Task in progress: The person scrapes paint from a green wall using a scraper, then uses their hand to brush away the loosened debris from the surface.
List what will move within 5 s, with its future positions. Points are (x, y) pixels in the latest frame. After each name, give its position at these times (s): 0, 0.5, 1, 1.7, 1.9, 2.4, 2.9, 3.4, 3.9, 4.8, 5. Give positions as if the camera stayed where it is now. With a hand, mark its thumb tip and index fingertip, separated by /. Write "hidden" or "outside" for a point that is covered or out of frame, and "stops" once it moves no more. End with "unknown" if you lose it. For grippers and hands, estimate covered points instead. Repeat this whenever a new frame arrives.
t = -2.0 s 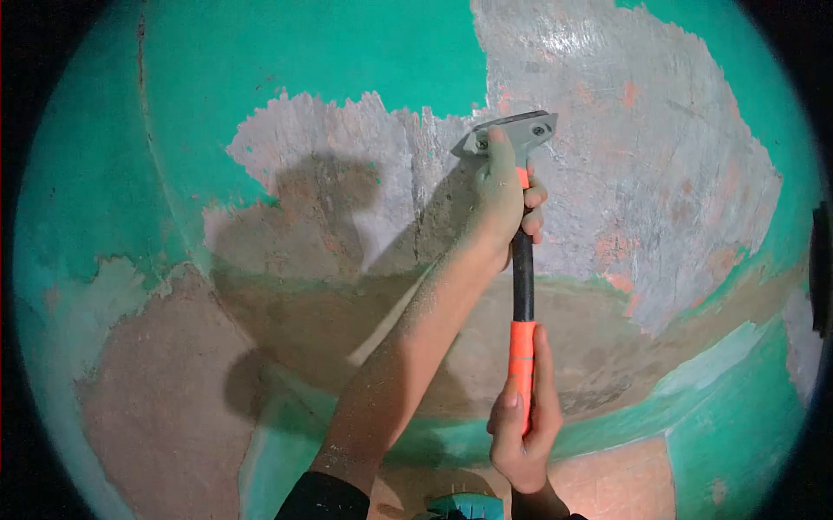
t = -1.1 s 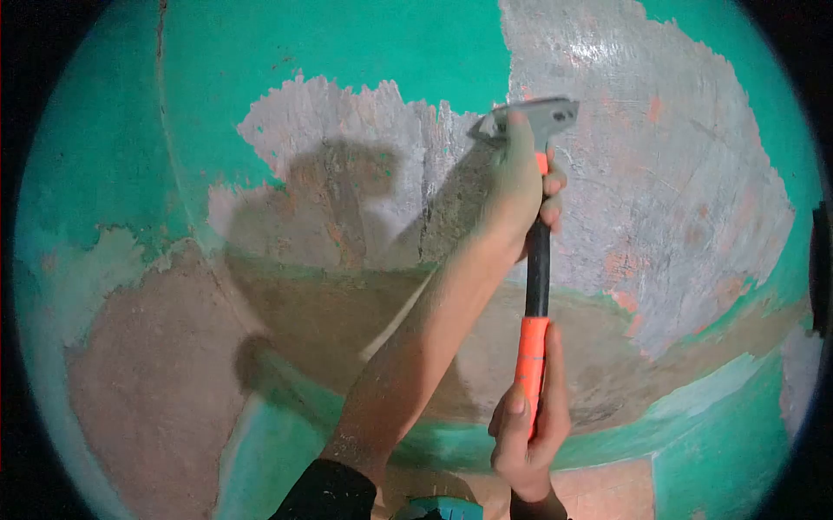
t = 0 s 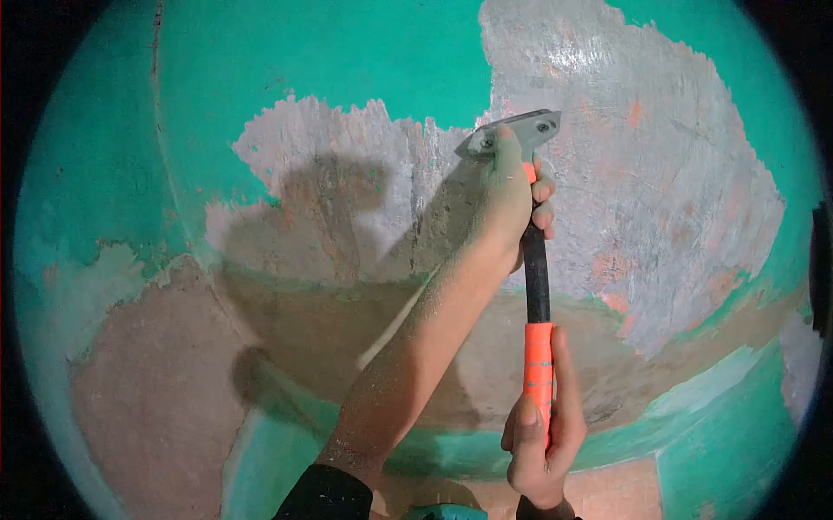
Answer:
paint scraper with orange and black handle: (535, 260) (537, 253) (535, 239) (537, 251) (536, 236) (534, 216) (531, 240) (534, 249) (553, 249) (526, 244) (526, 247)
left hand: (506, 128)/(541, 166) (509, 125)/(543, 163) (501, 107)/(539, 149) (508, 114)/(542, 152) (505, 105)/(540, 143) (503, 92)/(537, 131) (506, 110)/(539, 149) (505, 119)/(542, 156) (519, 132)/(556, 162) (490, 146)/(520, 139) (489, 147)/(521, 141)
right hand: (529, 403)/(555, 339) (530, 401)/(560, 333) (529, 397)/(557, 331) (529, 401)/(558, 331) (536, 397)/(565, 326) (532, 381)/(561, 315) (523, 397)/(551, 334) (525, 385)/(555, 329) (555, 322)/(575, 269) (530, 363)/(552, 319) (516, 374)/(553, 337)

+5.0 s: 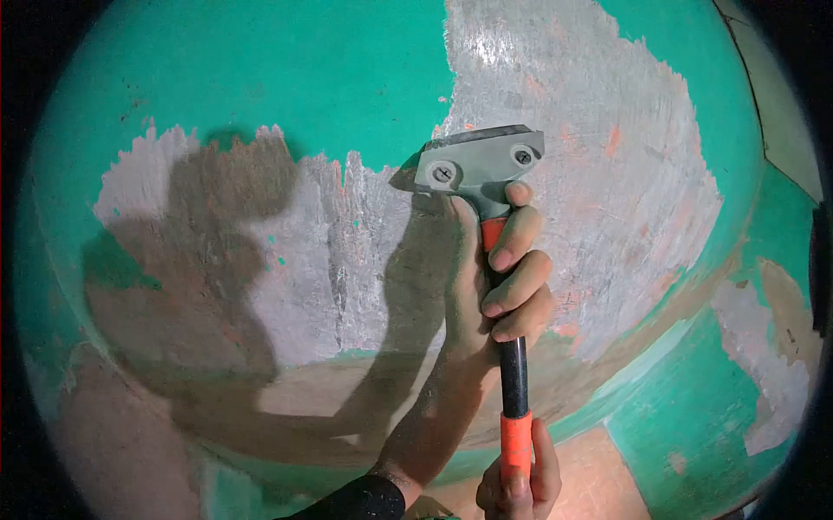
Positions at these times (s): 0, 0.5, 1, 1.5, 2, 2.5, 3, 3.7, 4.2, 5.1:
paint scraper with orange and black handle: (512, 346) (542, 321) (547, 331) (560, 324) (553, 304) (572, 312) (498, 373) (459, 376) (478, 373) (496, 377)
left hand: (451, 201)/(510, 200) (483, 193)/(533, 194) (482, 184)/(532, 182) (478, 153)/(535, 157) (467, 142)/(525, 136) (478, 136)/(537, 137) (450, 225)/(518, 229) (423, 217)/(490, 271) (437, 202)/(502, 258) (452, 196)/(517, 255)
right hand: (511, 474)/(536, 417) (548, 485)/(572, 411) (559, 494)/(575, 414) (576, 499)/(599, 409) (567, 502)/(587, 405) (594, 506)/(610, 404) (512, 496)/(520, 432) (455, 500)/(479, 430) (480, 511)/(494, 438) (496, 516)/(518, 433)

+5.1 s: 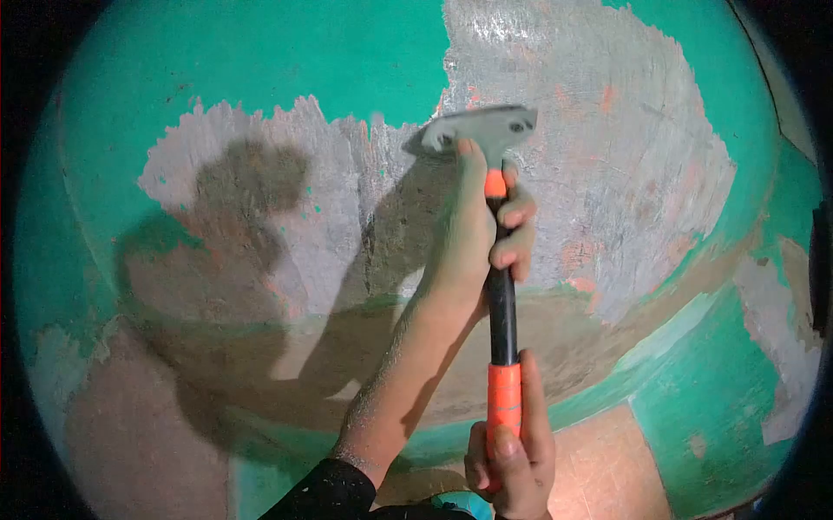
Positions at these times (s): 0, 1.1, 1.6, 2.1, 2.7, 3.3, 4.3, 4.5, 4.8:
paint scraper with orange and black handle: (501, 287) (499, 280) (503, 261) (498, 284) (517, 240) (535, 189) (530, 176) (523, 217) (524, 188)
left hand: (455, 137)/(515, 185) (452, 128)/(513, 174) (446, 105)/(511, 154) (456, 125)/(517, 178) (465, 72)/(526, 124) (456, 35)/(521, 82) (455, 13)/(512, 60) (455, 48)/(509, 93) (461, 31)/(505, 77)
right hand: (506, 431)/(529, 360) (504, 431)/(525, 356) (508, 420)/(538, 338) (496, 437)/(525, 361) (526, 402)/(543, 317) (567, 380)/(570, 281) (564, 381)/(574, 271) (546, 415)/(560, 298) (549, 402)/(556, 289)

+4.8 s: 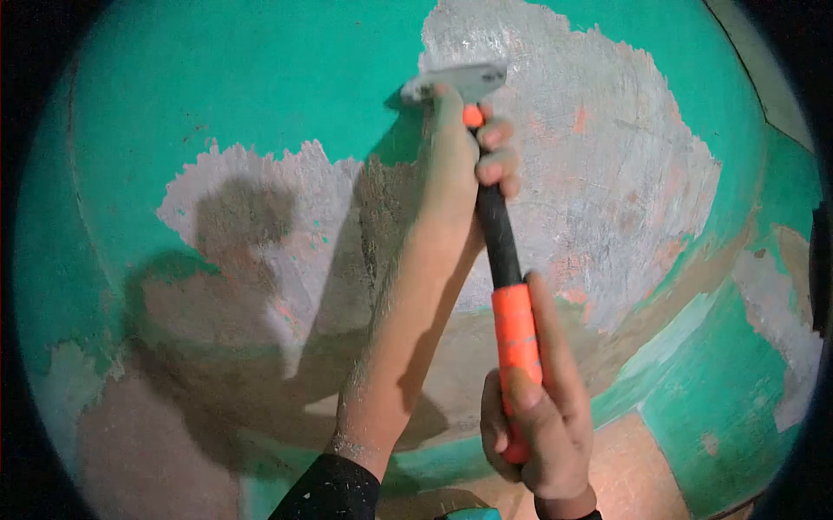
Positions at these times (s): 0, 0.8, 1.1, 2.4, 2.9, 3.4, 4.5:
paint scraper with orange and black handle: (493, 216) (496, 204) (501, 157) (517, 141) (513, 84) (523, 108) (529, 82)
left hand: (439, 82)/(478, 119) (438, 62)/(480, 97) (436, 40)/(475, 66) (460, 25)/(495, 51) outside/(489, 15) (458, 6)/(497, 31) outside/(498, 13)
right hand: (519, 383)/(530, 297) (527, 365)/(527, 283) (548, 356)/(543, 249) (566, 321)/(560, 224) (580, 267)/(559, 174) (600, 278)/(576, 180) (622, 254)/(583, 155)

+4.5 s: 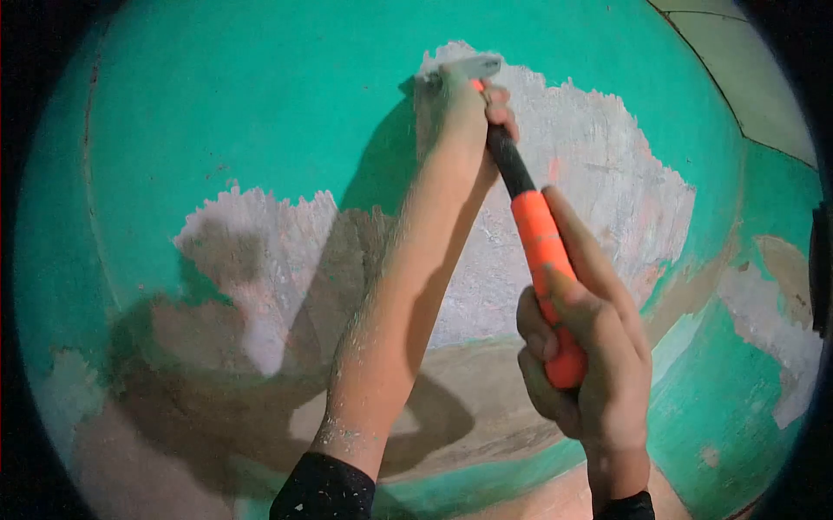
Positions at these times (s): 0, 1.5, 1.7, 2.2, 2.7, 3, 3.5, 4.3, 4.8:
paint scraper with orange and black handle: (504, 151) (497, 239) (483, 332) (474, 331) (464, 330) (460, 330) (452, 342) (454, 332) (454, 326)
left hand: (451, 65)/(482, 84) (455, 129)/(491, 158) (441, 228)/(483, 254) (427, 233)/(474, 254) (417, 236)/(465, 257) (415, 234)/(463, 259) (417, 243)/(461, 273) (421, 232)/(464, 260) (418, 224)/(462, 252)
right hand: (562, 279)/(542, 209) (520, 357)/(524, 296) (502, 421)/(502, 377) (494, 442)/(501, 397) (482, 442)/(496, 392) (470, 443)/(488, 393) (460, 446)/(476, 399) (462, 440)/(484, 390) (462, 438)/(488, 384)

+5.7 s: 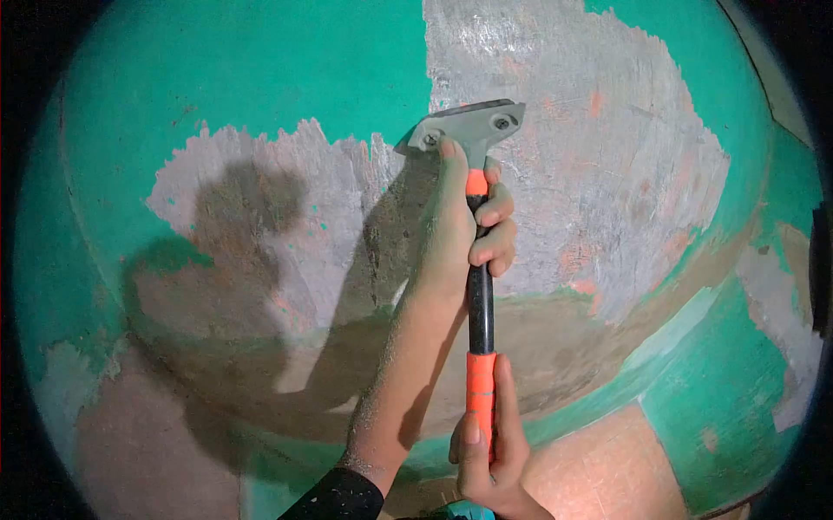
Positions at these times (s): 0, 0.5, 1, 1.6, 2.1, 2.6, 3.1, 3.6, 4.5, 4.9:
paint scraper with orange and black handle: (480, 279) (487, 297) (487, 295) (490, 293) (495, 277) (491, 271) (490, 285) (493, 286) (498, 288) (498, 281)
left hand: (437, 147)/(495, 189) (438, 158)/(497, 198) (443, 158)/(500, 197) (441, 150)/(503, 190) (432, 141)/(496, 174) (434, 125)/(497, 163) (435, 137)/(495, 175) (449, 141)/(506, 184) (440, 147)/(499, 179) (444, 141)/(500, 178)
right hand: (477, 426)/(517, 363) (493, 442)/(522, 373) (486, 437)/(520, 371) (499, 448)/(528, 374) (511, 453)/(532, 369) (498, 443)/(522, 363) (500, 446)/(530, 367) (501, 442)/(525, 367) (519, 447)/(539, 367) (516, 445)/(542, 365)

